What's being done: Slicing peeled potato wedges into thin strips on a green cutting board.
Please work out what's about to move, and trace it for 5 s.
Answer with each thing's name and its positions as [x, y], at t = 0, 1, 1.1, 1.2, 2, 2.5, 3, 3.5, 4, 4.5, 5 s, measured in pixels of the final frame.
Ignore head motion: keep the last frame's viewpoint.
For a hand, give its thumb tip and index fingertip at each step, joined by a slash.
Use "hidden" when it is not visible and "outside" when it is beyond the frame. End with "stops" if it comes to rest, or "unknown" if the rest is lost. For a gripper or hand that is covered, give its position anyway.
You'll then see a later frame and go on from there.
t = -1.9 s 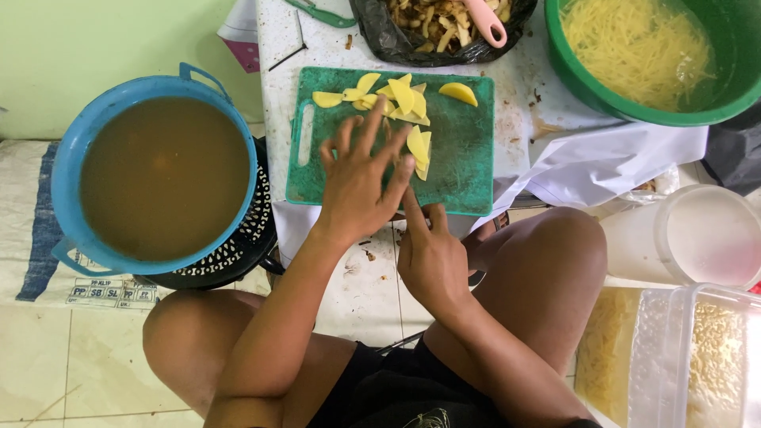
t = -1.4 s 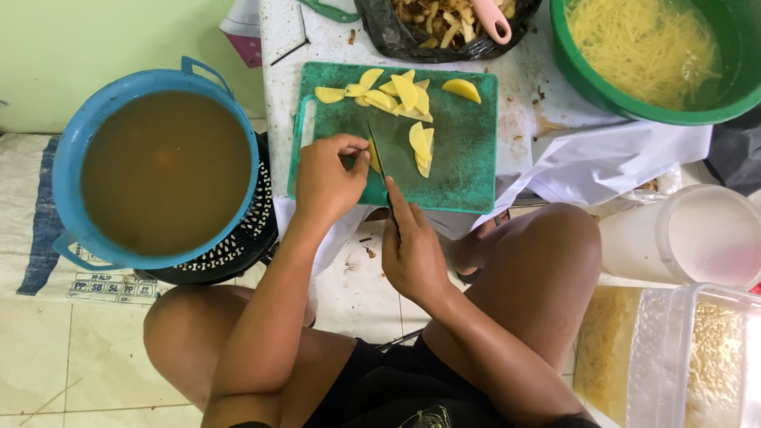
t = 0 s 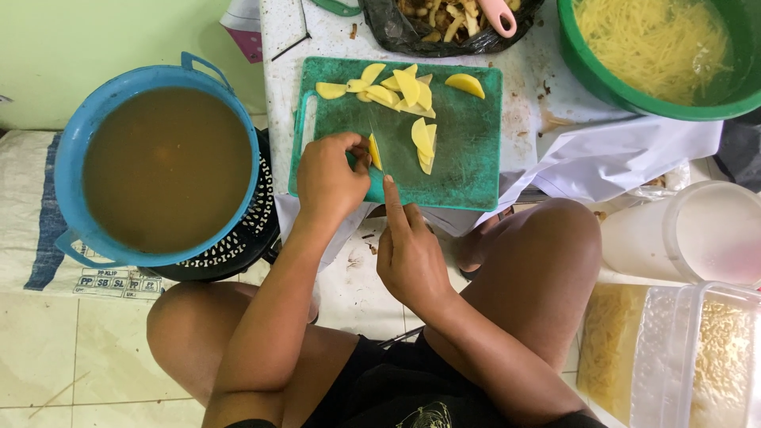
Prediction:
black-handled kitchen knife: [384, 174] [383, 178] [385, 179] [389, 183] [398, 173] [410, 177] [416, 173] [393, 178] [392, 177] [389, 177] [385, 177]
left hand: [363, 162]/[367, 150] [360, 162]/[363, 148] [362, 162]/[363, 149] [360, 161]/[363, 150] [367, 159]/[367, 150] [383, 155]/[379, 138] [365, 148]/[371, 137] [375, 154]/[374, 144] [369, 160]/[368, 148] stops
right hand: [395, 228]/[387, 179] [394, 234]/[387, 185] [400, 237]/[392, 191] [403, 240]/[394, 192] [410, 228]/[403, 182] [422, 226]/[413, 178] [425, 219]/[420, 171] [408, 228]/[398, 179] [407, 229]/[397, 180] [404, 231]/[392, 184] [397, 235]/[390, 186]

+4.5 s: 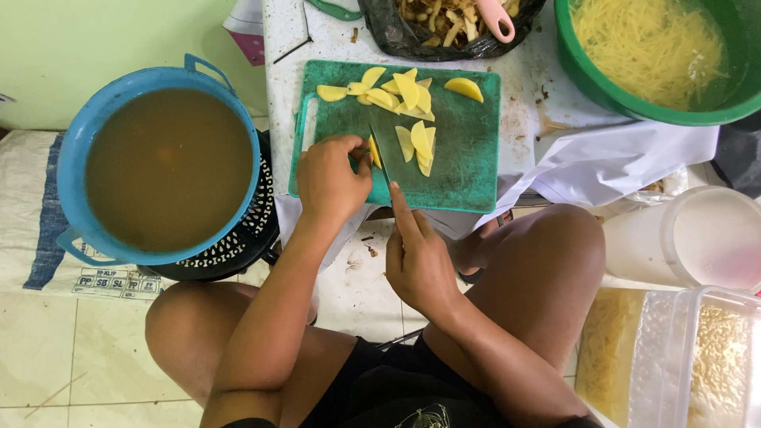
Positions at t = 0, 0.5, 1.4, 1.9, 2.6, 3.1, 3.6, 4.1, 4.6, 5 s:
black-handled kitchen knife: [386, 177] [383, 178] [382, 176] [382, 177] [388, 184] [404, 177] [402, 178] [412, 179] [410, 177] [452, 176]
peeled potato wedge: [373, 151] [372, 150] [373, 151] [373, 151] [372, 147] [374, 131] [379, 127] [360, 121] [367, 130] [374, 131]
left hand: [362, 163]/[365, 150] [363, 161]/[365, 150] [362, 161]/[364, 147] [360, 160]/[365, 148] [362, 158]/[365, 148] [371, 146]/[363, 134] [374, 138]/[378, 130] [349, 127]/[360, 113] [363, 129]/[373, 125] [366, 131]/[364, 118]
right hand: [401, 231]/[389, 185] [394, 235]/[388, 187] [392, 234]/[387, 184] [395, 237]/[387, 184] [408, 238]/[396, 190] [418, 228]/[412, 178] [417, 231]/[412, 180] [425, 222]/[419, 174] [424, 223]/[418, 174] [461, 220]/[460, 173]

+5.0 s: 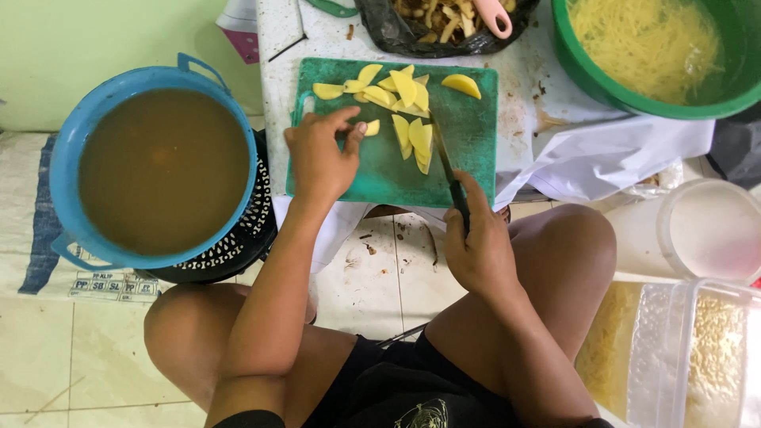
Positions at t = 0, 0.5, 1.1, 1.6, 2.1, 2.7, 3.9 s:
black-handled kitchen knife: [449, 172] [434, 185] [382, 182] [378, 174] [483, 150] [504, 149] [411, 147]
peeled potato wedge: [461, 84] [461, 84] [461, 84] [461, 84] [461, 84] [468, 88] [296, 162]
small bunch of thin potato slices: [416, 141] [416, 141] [382, 131] [364, 129] [377, 129] [364, 124] [376, 110]
left hand: [363, 129]/[360, 115] [334, 121]/[337, 108] [348, 142]/[355, 129] [351, 144]/[348, 121] [394, 130]/[396, 109] [443, 90]/[458, 81] [300, 166]/[301, 147]
right hand: [459, 216]/[457, 169] [427, 231]/[439, 189] [368, 219]/[386, 184] [373, 211]/[385, 172] [472, 180]/[495, 144] [500, 178]/[511, 147] [432, 165]/[424, 145]

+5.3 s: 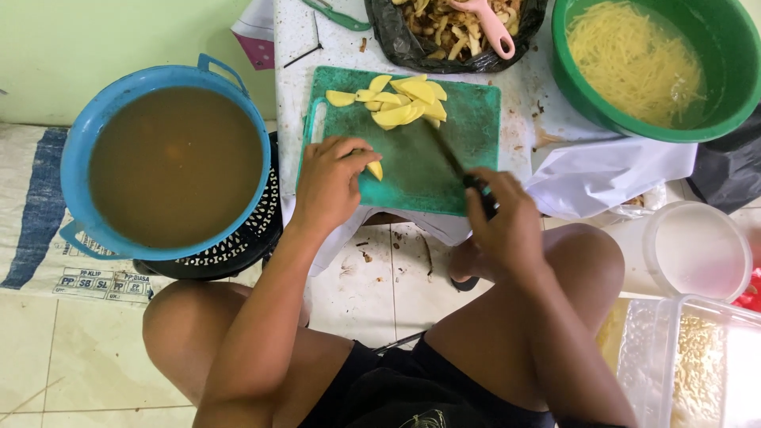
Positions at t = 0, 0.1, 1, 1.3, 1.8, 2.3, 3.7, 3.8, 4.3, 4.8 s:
black-handled kitchen knife: [458, 169] [433, 184] [419, 186] [415, 188] [403, 181] [408, 180] [404, 187] [404, 187] [401, 181] [404, 189]
peeled potato wedge: [373, 168] [372, 164] [380, 156] [388, 159] [397, 166] stops
left hand: [354, 169]/[381, 160] [352, 165]/[380, 152] [379, 159]/[368, 145] [391, 169]/[382, 160] [386, 168]/[389, 158] [388, 164]/[390, 169] [386, 168]/[390, 174] [386, 168]/[390, 173] stops
right hand: [471, 194]/[470, 173] [445, 209]/[446, 189] [432, 217]/[432, 189] [422, 227]/[422, 188] [418, 233]/[412, 193] [424, 237]/[416, 189] [416, 247]/[408, 195] [415, 246]/[407, 194] [412, 237]/[403, 187] [417, 244]/[409, 197]

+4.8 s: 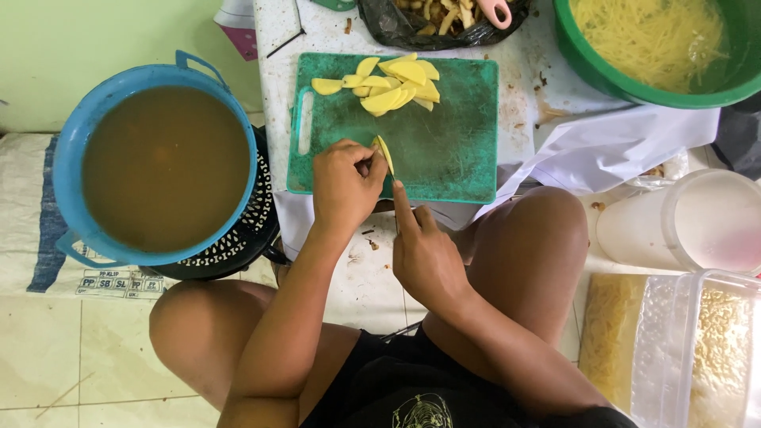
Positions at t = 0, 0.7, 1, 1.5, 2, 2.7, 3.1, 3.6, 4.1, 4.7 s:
black-handled kitchen knife: [392, 177] [442, 177] [404, 179] [396, 183] [393, 182] [389, 170] [390, 174] [421, 184] [403, 185] [394, 185]
right hand: [409, 233]/[398, 185] [451, 227]/[444, 178] [422, 240]/[410, 189] [411, 243]/[398, 193] [409, 243]/[397, 191] [400, 228]/[392, 176] [403, 232]/[393, 182] [436, 241]/[427, 193] [417, 244]/[407, 194] [407, 248]/[396, 196]

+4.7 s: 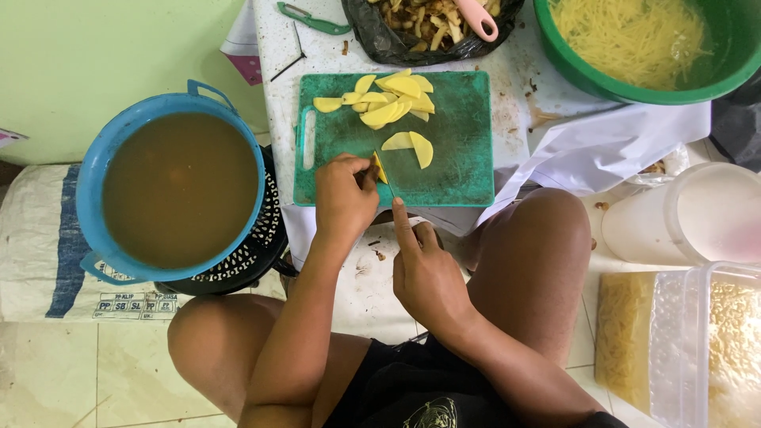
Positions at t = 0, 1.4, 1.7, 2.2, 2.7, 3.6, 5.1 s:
black-handled kitchen knife: [392, 193] [392, 192] [392, 191] [395, 190] [393, 191] [389, 182] [390, 168]
right hand: [408, 252]/[395, 203] [410, 254]/[396, 201] [410, 253]/[395, 201] [411, 251]/[400, 201] [412, 252]/[400, 200] [407, 241]/[395, 189] [412, 216]/[396, 170]

